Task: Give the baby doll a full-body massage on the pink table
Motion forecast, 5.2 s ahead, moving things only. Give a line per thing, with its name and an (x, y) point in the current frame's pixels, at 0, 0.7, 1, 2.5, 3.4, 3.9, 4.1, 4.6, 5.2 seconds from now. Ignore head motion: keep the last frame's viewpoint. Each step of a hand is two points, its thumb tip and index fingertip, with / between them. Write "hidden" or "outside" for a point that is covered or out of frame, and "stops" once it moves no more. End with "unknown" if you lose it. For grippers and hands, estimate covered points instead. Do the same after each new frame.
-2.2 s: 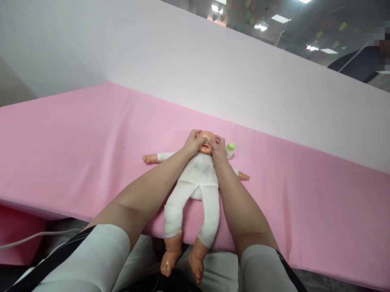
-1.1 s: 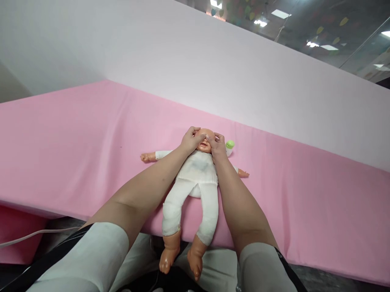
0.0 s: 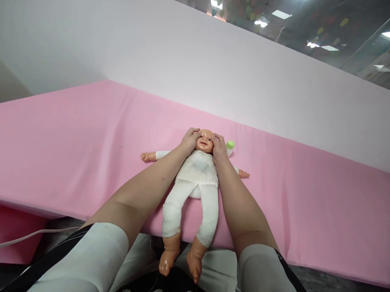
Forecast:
left hand: (201, 133)/(200, 131) (203, 133)/(203, 130) (201, 133)/(202, 130) (198, 139)/(198, 132) (199, 142)/(198, 133) (203, 146)/(199, 135) (201, 144)/(199, 134) (201, 143)/(198, 134) (199, 141)/(197, 133)
right hand: (212, 135)/(214, 134) (210, 136)/(213, 135) (215, 138)/(214, 135) (213, 142)/(214, 136) (212, 144)/(214, 138) (202, 147)/(213, 140) (205, 146)/(213, 139) (209, 144)/(214, 138) (211, 143)/(214, 137)

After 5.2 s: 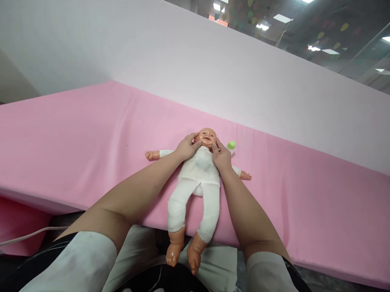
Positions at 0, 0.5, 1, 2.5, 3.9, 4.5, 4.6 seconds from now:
left hand: (202, 141)/(200, 133) (205, 146)/(201, 134) (200, 139)/(200, 134) (199, 140)/(199, 134) (225, 135)/(226, 143) (189, 128)/(207, 134) (191, 131)/(209, 136)
right hand: (213, 144)/(216, 138) (205, 147)/(216, 139) (216, 142)/(215, 138) (212, 145)/(214, 140) (226, 154)/(230, 141) (186, 180)/(191, 152) (183, 188)/(190, 155)

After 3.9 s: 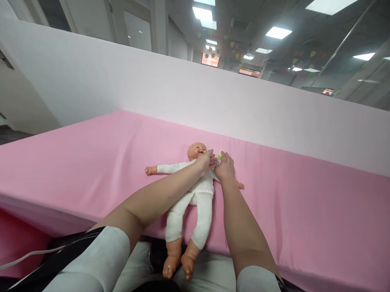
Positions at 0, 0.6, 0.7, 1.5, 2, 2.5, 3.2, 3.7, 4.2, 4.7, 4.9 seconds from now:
left hand: (214, 147)/(216, 154) (182, 144)/(198, 148) (183, 145)/(199, 149) (181, 144)/(197, 147) (193, 149)/(208, 155) (187, 147)/(203, 151) (196, 157)/(197, 160) (191, 167)/(194, 165) (191, 167)/(194, 166) (201, 205)/(211, 198) (200, 187)/(207, 176)
right hand: (219, 164)/(222, 152) (178, 188)/(183, 164) (175, 195)/(182, 166) (175, 200)/(183, 167) (183, 186)/(193, 159) (176, 198)/(184, 164) (195, 179)/(192, 173) (175, 217)/(167, 204) (197, 182)/(196, 170) (210, 173)/(208, 171) (210, 173)/(207, 171)

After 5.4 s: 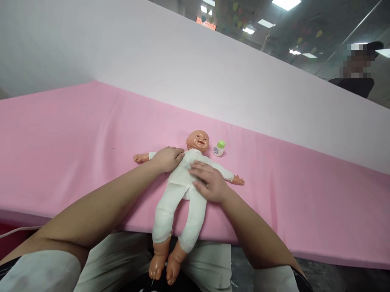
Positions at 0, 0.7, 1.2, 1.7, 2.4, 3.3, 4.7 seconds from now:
left hand: (185, 154)/(186, 155) (185, 155)/(186, 156) (202, 198)/(212, 199) (192, 163)/(197, 155) (186, 157)/(192, 153) (197, 170)/(204, 165) (172, 157)/(172, 156)
right hand: (193, 183)/(187, 172) (197, 171)/(197, 157) (212, 167)/(206, 161) (211, 168)/(204, 158) (195, 173)/(194, 158) (211, 166)/(203, 156) (214, 169)/(214, 162)

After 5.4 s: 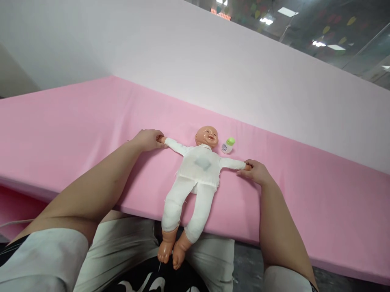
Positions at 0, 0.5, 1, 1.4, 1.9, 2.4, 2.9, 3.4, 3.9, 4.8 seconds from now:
left hand: (168, 146)/(163, 141) (165, 141)/(166, 128) (167, 136)/(166, 133) (167, 133)/(166, 134) (167, 137)/(166, 132) (164, 134)/(166, 133) (167, 137)/(165, 134) (166, 136)/(167, 133) (168, 135)/(165, 135) (167, 134)/(164, 135)
right hand: (238, 173)/(242, 168) (249, 161)/(249, 157) (248, 163)/(248, 158) (246, 159)/(249, 163) (245, 163)/(246, 161) (246, 158)/(245, 160) (241, 162)/(246, 163) (244, 160)/(243, 160) (241, 161)/(245, 164) (243, 158)/(245, 164)

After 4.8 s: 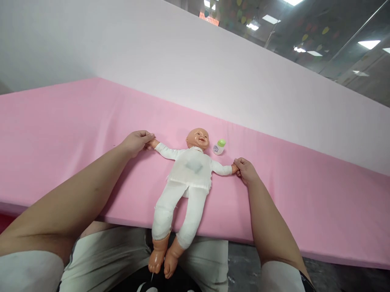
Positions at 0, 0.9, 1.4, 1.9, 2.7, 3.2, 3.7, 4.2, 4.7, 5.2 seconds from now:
left hand: (157, 138)/(153, 139) (156, 138)/(153, 139) (157, 141)/(156, 136) (155, 137)/(154, 138) (166, 142)/(161, 138) (183, 167)/(188, 159) (167, 146)/(161, 140) (179, 160)/(182, 149) (176, 154)/(177, 144) (167, 145)/(163, 138)
right hand: (234, 159)/(236, 165) (234, 158)/(236, 165) (234, 164)/(233, 160) (234, 158)/(235, 164) (228, 159)/(231, 155) (210, 176)/(202, 168) unknown

